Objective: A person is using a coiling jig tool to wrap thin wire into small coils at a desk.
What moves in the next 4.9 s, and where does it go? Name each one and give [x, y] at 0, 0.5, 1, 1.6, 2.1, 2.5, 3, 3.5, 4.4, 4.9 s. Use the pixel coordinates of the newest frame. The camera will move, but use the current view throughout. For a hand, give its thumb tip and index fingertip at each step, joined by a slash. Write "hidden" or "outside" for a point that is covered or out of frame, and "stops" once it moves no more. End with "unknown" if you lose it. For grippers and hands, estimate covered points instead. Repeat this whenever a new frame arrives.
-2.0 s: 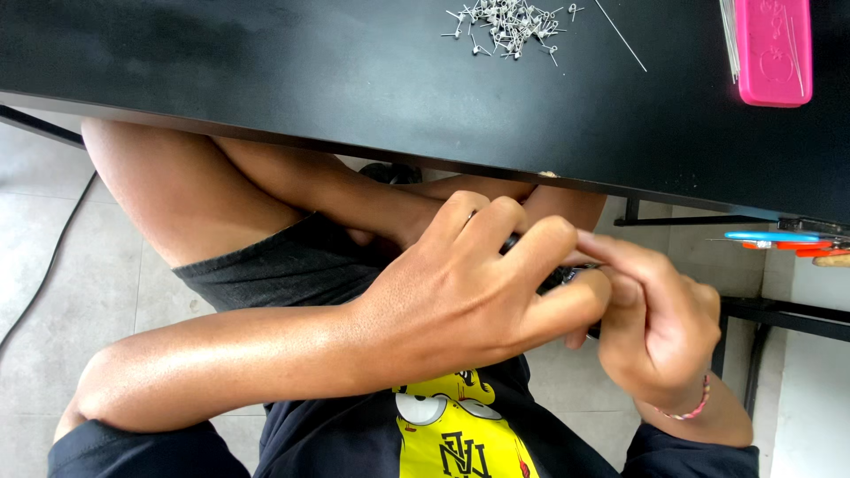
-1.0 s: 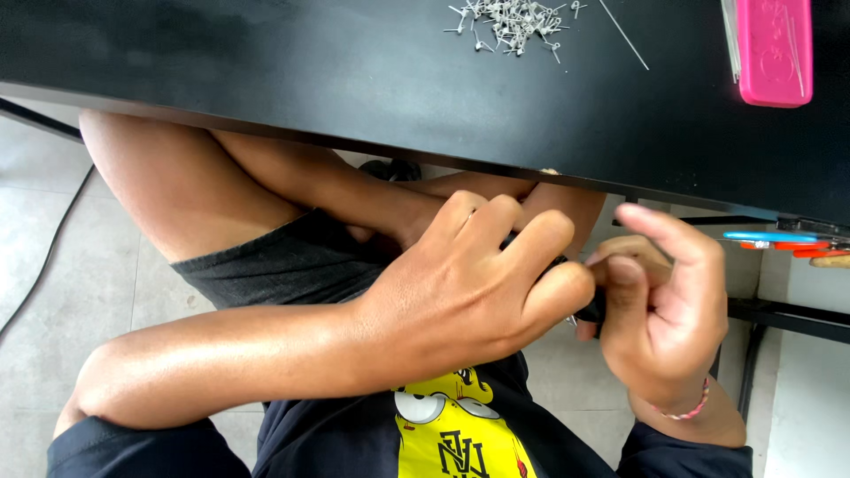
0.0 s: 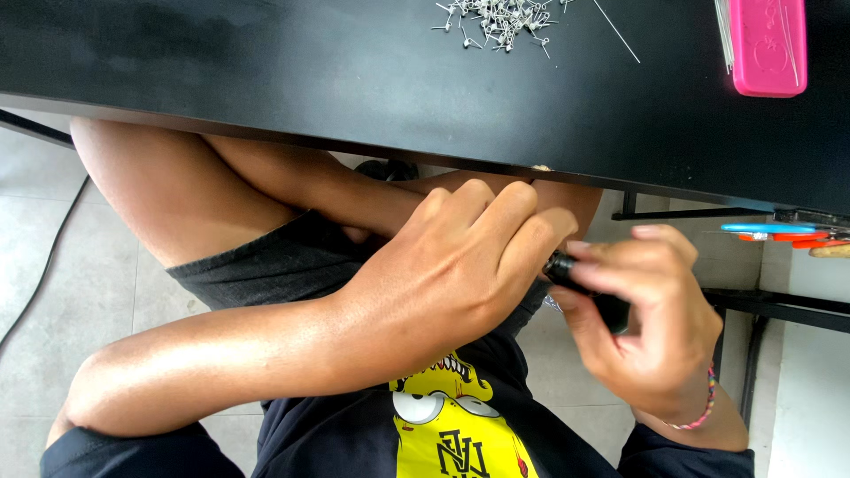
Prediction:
black coiling jig with metal rod: [499, 233] [498, 230] hidden hidden [496, 43] outside [603, 46] [575, 285] [562, 326] [555, 253]
black coiling jig winding cap: [566, 271] [590, 284] hidden hidden hidden hidden hidden [598, 328] [611, 265] [617, 235]
single thin wire: [615, 28] [615, 28] [615, 28] [615, 28] [606, 16] [633, 4] [627, 133] [595, 282] [579, 342] [636, 202]
left hand: [525, 238]/[550, 229] [518, 230]/[528, 259] [600, 354]/[612, 273] [522, 125]/[530, 3] [519, 65]/[488, 26] [556, 56]/outside [621, 111]/[610, 114] [545, 283]/[530, 263] [565, 344]/[583, 319] [569, 274]/[599, 240]
right hand: [560, 286]/[583, 271] [566, 288]/[573, 231] [649, 275]/[566, 236] [616, 100]/[624, 76] [627, 34]/[621, 54] [656, 29]/[644, 42] [625, 156]/[608, 154] [642, 317]/[649, 315] [612, 355]/[626, 351] [639, 255]/[638, 233]

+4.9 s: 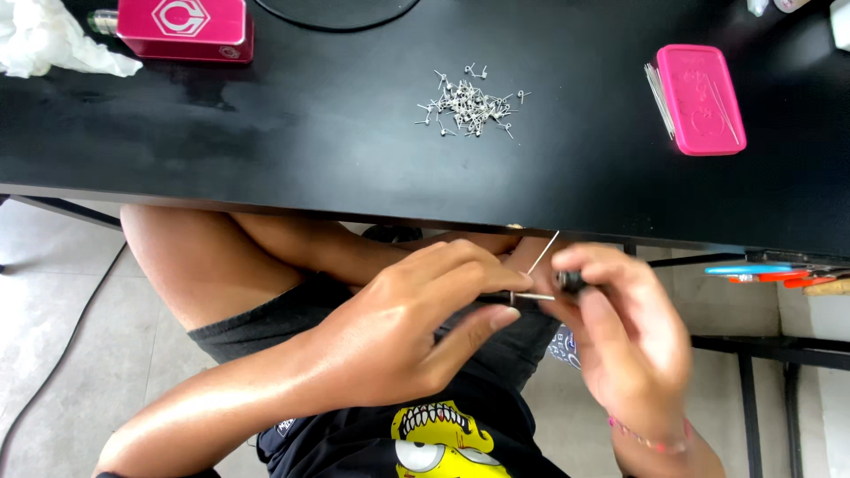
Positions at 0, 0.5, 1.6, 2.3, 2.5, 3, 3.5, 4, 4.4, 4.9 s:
black coiling jig with metal rod: [498, 297] [503, 306] [490, 282] [468, 280] [467, 281] [489, 292] [467, 286] [492, 299] [458, 277] [460, 279]
black coiling jig winding cap: [570, 281] [572, 314] [542, 300] [552, 327] [552, 321] [546, 324] [545, 317] [547, 330] stops
left hand: [509, 314]/[531, 286] [515, 320]/[525, 298] [487, 267]/[486, 292] [490, 283]/[495, 305] [496, 285]/[494, 307] [486, 277]/[494, 292] [496, 288]/[518, 313] [489, 285]/[496, 300] [499, 287]/[484, 310] [505, 285]/[507, 286]
right hand: [589, 298]/[586, 280] [580, 321]/[578, 312] [536, 309]/[550, 309] [574, 286]/[549, 262] [547, 335]/[542, 274] [522, 330]/[548, 295] [564, 307]/[536, 281] [564, 348]/[541, 273] [560, 308]/[561, 260] [564, 305]/[535, 259]

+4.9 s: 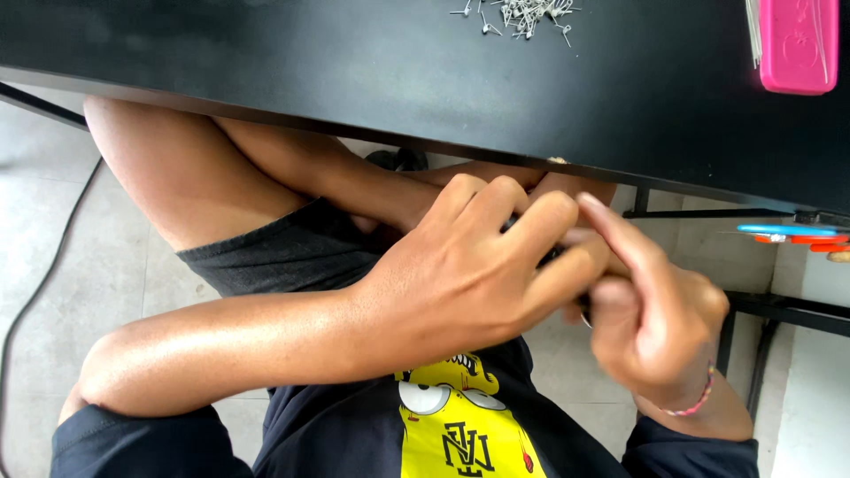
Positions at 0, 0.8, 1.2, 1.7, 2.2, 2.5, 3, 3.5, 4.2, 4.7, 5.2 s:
black coiling jig with metal rod: [510, 223] [516, 223] [527, 235] [539, 248] [535, 253] [532, 253] [478, 263] [439, 271] [368, 222] [374, 219] [378, 219]
black coiling jig winding cap: [594, 292] [596, 299] [613, 286] [634, 269] hidden hidden hidden [480, 264] [387, 207] [393, 206] [397, 205]
pile of small wire coils: [526, 11] [526, 11] [526, 11] [526, 11] [526, 11] [526, 11] [526, 11] [526, 11] outside outside outside
left hand: [572, 236]/[572, 237] [591, 252]/[560, 262] [601, 257]/[621, 261] [548, 285]/[571, 210] [543, 275]/[548, 238] [547, 271]/[536, 244] [469, 152]/[537, 107] [466, 322]/[486, 241] [398, 225]/[394, 197] [406, 225]/[401, 197] [408, 224]/[404, 196]
right hand: [628, 263]/[596, 204] [632, 254]/[590, 215] [622, 237]/[550, 209] [608, 281]/[669, 220] [561, 278]/[554, 262] [566, 278]/[552, 261] [482, 267]/[468, 259] [473, 270]/[477, 215] outside outside outside

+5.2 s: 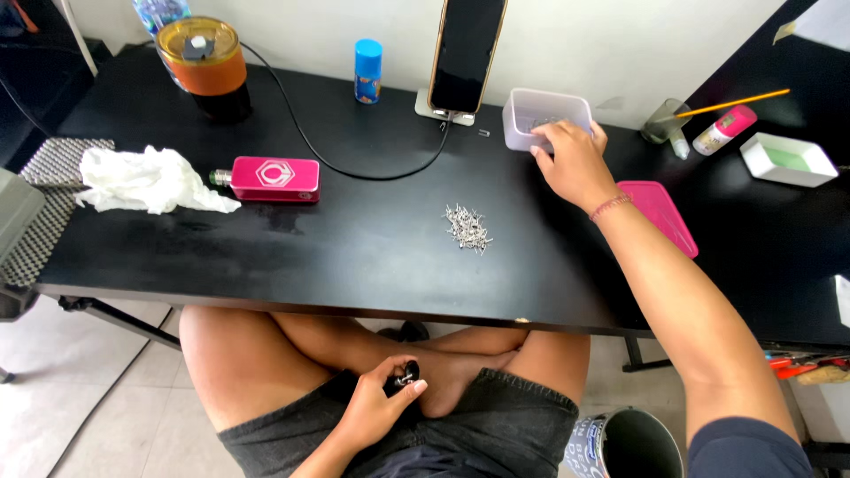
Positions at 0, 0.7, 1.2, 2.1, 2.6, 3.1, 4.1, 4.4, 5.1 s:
pile of small wire coils: [467, 227] [460, 230] [472, 230] [517, 180] [539, 155] stops
translucent plastic container: [547, 121] [545, 159] stops
right hand: [537, 150]/[532, 139] [444, 233]/[442, 222] [461, 236]/[462, 224] [516, 185]/[516, 189] [548, 125]/[540, 129] [498, 241]/[491, 239] [617, 149]/[602, 142] [631, 227]/[633, 215] [634, 226]/[634, 231]

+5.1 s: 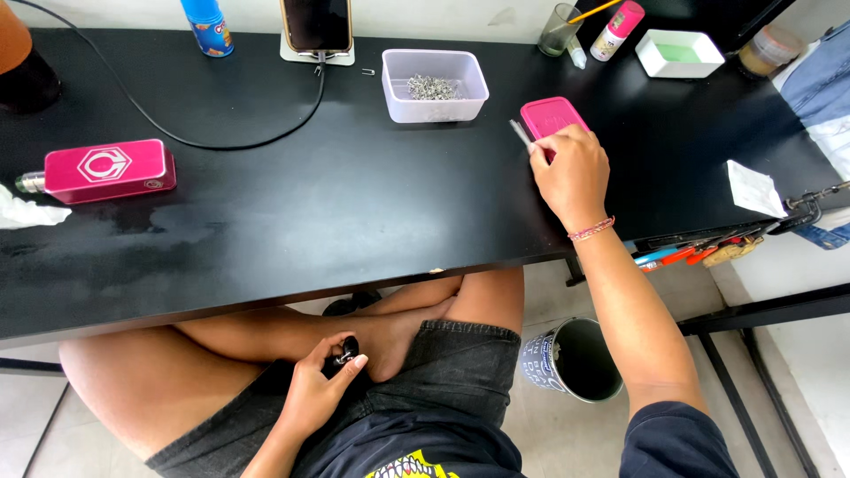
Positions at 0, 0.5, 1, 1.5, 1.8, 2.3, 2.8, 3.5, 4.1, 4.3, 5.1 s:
black coiling jig with metal rod: [335, 362] [341, 365] [407, 368] [386, 335] [388, 325] [381, 313] [370, 284] [406, 386] [402, 376] [395, 367] [398, 349]
black coiling jig winding cap: [349, 347] [357, 349] [430, 347] hidden hidden hidden [485, 336] hidden hidden hidden [472, 340]
bundle of straight wires: [525, 138] [465, 189] [474, 196] [474, 196] [471, 197] [458, 197] [461, 206] stops
single thin wire: hidden hidden hidden hidden hidden [455, 190] [421, 320] [458, 387] [435, 395] [403, 375] [420, 309]
left hand: [362, 359]/[354, 336] [369, 365]/[360, 337] [421, 368]/[433, 322] [395, 343]/[400, 322] [400, 332]/[399, 309] [400, 322]/[393, 301] [382, 316]/[401, 312] [388, 375]/[394, 371] [409, 388]/[426, 371] [387, 373]/[424, 362] [414, 357]/[417, 338]
right hand: [535, 147]/[537, 153] [479, 199]/[484, 194] [439, 338]/[436, 329] [527, 221]/[502, 222] [474, 208]/[486, 194] [475, 204]/[476, 211] [453, 319]/[451, 322] [484, 390]/[470, 377] [493, 395]/[487, 388] [483, 363]/[490, 368] [474, 344]/[472, 329]

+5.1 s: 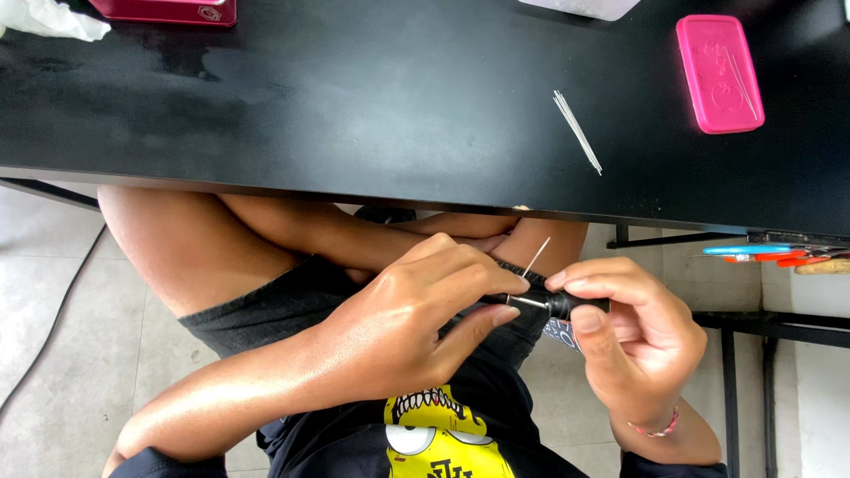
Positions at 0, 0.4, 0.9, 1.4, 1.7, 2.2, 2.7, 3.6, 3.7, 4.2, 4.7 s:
black coiling jig with metal rod: [494, 299] [502, 298] [477, 276] [490, 276] [505, 285] [465, 269] [475, 275] [491, 287] [487, 285] [467, 276] [489, 284]
black coiling jig winding cap: [575, 307] [549, 305] [535, 295] [548, 301] [536, 295] [554, 308] [537, 308] [548, 312] [534, 306] [556, 320] [551, 311]
single thin wire: [535, 258] [522, 250] [505, 344] [543, 275] hidden hidden hidden hidden hidden hidden hidden
left hand: [513, 314]/[522, 292] [515, 314]/[528, 289] [513, 289]/[509, 277] [507, 276]/[509, 273] [480, 259]/[503, 262] [485, 269]/[499, 287] [495, 269]/[517, 261] [491, 273]/[498, 288] [488, 273]/[493, 288] [491, 277]/[493, 301] [485, 268]/[493, 286]
right hand: [582, 314]/[574, 292] [525, 324]/[575, 288] [513, 246]/[546, 320] [542, 317]/[547, 293] [531, 303]/[550, 283] [532, 302]/[527, 268] [533, 319]/[545, 312] [539, 329]/[550, 284] [525, 317]/[535, 313] [533, 325]/[538, 274] [530, 317]/[550, 284]

